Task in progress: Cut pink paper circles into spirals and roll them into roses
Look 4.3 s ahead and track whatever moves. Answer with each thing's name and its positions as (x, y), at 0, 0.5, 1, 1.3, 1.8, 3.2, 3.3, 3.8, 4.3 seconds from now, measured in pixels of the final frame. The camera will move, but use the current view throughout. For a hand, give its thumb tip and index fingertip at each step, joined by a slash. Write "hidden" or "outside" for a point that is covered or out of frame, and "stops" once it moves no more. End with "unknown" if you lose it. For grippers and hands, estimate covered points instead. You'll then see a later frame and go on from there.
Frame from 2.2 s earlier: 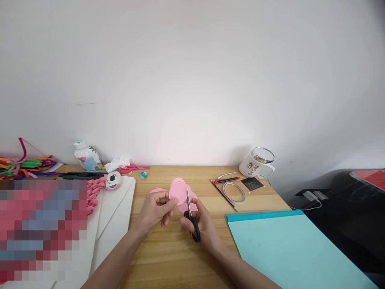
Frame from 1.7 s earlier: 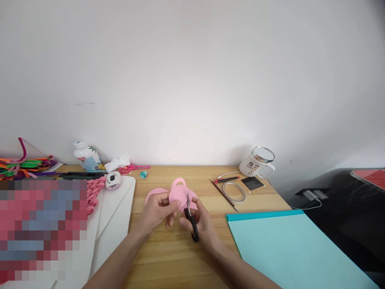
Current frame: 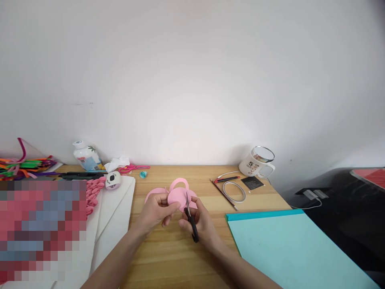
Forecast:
right hand: (177, 224)/(185, 202) (179, 222)/(185, 204) (178, 221)/(185, 205) (176, 224)/(183, 208) (175, 230)/(183, 208) (177, 225)/(185, 210) (177, 227)/(185, 210) (179, 225)/(185, 209) (179, 222)/(185, 207)

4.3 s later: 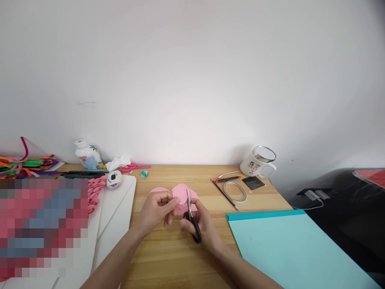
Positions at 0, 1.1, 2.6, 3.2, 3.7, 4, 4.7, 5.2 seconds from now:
left hand: (183, 200)/(175, 213) (185, 202)/(177, 221) (186, 204)/(177, 220) (180, 198)/(172, 214) (186, 202)/(177, 217) (188, 206)/(178, 222) (184, 201)/(175, 216) (185, 200)/(178, 215)
right hand: (180, 221)/(185, 206) (178, 227)/(184, 209) (178, 230)/(185, 210) (179, 226)/(186, 212) (178, 227)/(185, 214) (179, 230)/(183, 210) (178, 230)/(186, 214) (179, 226)/(186, 214)

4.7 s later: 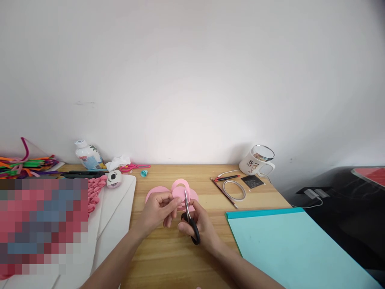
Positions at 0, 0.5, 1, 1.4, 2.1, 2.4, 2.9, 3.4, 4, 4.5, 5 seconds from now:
black-handled scissors: (189, 218) (189, 217) (188, 217) (189, 216) (188, 217) (189, 216) (193, 210) (204, 205) (208, 194) (208, 195) (211, 191)
pink paper circle cut into a spiral: (180, 191) (181, 191) (182, 192) (182, 193) (181, 191) (183, 194) (185, 197) (186, 201) (187, 197) stops
left hand: (183, 199)/(175, 214) (184, 199)/(177, 213) (185, 199)/(178, 217) (184, 199)/(178, 217) (183, 199)/(174, 215) (183, 203)/(176, 217) (183, 203)/(174, 218) (181, 215)/(175, 219) (166, 212)/(162, 208) (166, 208)/(164, 209) (163, 198)/(162, 205)
right hand: (178, 228)/(186, 212) (178, 224)/(186, 213) (178, 231)/(183, 210) (179, 226)/(186, 213) (179, 222)/(186, 213) (179, 226)/(186, 213) (181, 212)/(187, 205) (198, 209)/(199, 211) (194, 199)/(199, 193) (202, 193)/(202, 188) (203, 195)/(200, 192)

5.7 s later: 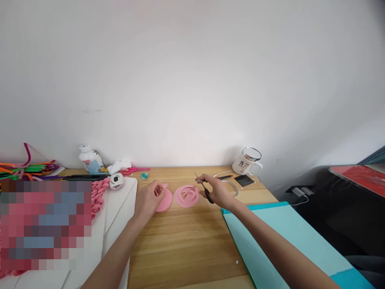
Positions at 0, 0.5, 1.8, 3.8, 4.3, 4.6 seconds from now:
black-handled scissors: (206, 190) (202, 169) (197, 182) (224, 268) (192, 199) (192, 200)
pink paper circle cut into a spiral: (187, 195) (180, 174) (177, 188) (184, 192) stops
left hand: (165, 189)/(163, 192) (168, 182)/(170, 172) (174, 188)/(173, 181) (164, 199)/(159, 206) (164, 205)/(163, 201) (162, 208)/(161, 201)
right hand: (200, 191)/(198, 185) (189, 172)/(194, 168) (186, 183)/(188, 179) outside (185, 202)/(183, 199) (187, 202)/(184, 200)

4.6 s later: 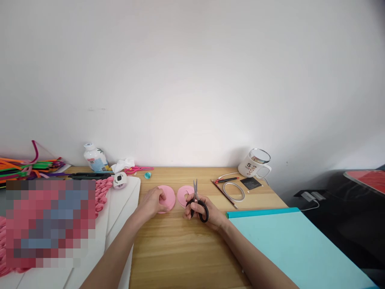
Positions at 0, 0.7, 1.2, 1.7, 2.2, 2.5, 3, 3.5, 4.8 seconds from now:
black-handled scissors: (196, 202) (196, 202) (203, 197) (209, 194) (197, 204) (194, 210) stops
pink paper circle: (167, 197) (169, 190) (176, 170) (198, 175) (186, 170) (189, 171) (189, 173) stops
left hand: (165, 209)/(164, 202) (164, 208)/(165, 199) (163, 180)/(161, 183) (182, 190)/(178, 195) (181, 189)/(179, 201) (185, 194)/(184, 207) stops
right hand: (192, 205)/(188, 202) (191, 205)/(188, 203) (195, 200)/(194, 195) (196, 196)/(199, 190) (188, 211)/(188, 200) (187, 219)/(188, 212) (186, 217)/(187, 212) (186, 215)/(185, 212) (185, 212)/(190, 214)

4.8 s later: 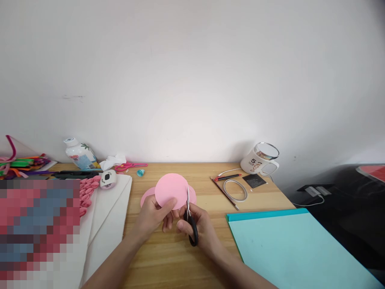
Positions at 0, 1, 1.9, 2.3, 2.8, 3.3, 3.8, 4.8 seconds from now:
left hand: (179, 200)/(175, 217) (180, 202)/(171, 216) (181, 206)/(172, 218) (181, 204)/(171, 215) (179, 200)/(174, 209) (178, 204)/(171, 219) (178, 203)/(170, 214) (180, 203)/(174, 214)
right hand: (176, 222)/(184, 222) (178, 221)/(183, 218) (177, 223)/(183, 214) (179, 220)/(183, 215) (178, 221)/(183, 217) (177, 223)/(183, 217) (178, 221)/(183, 215) (180, 220)/(182, 213)

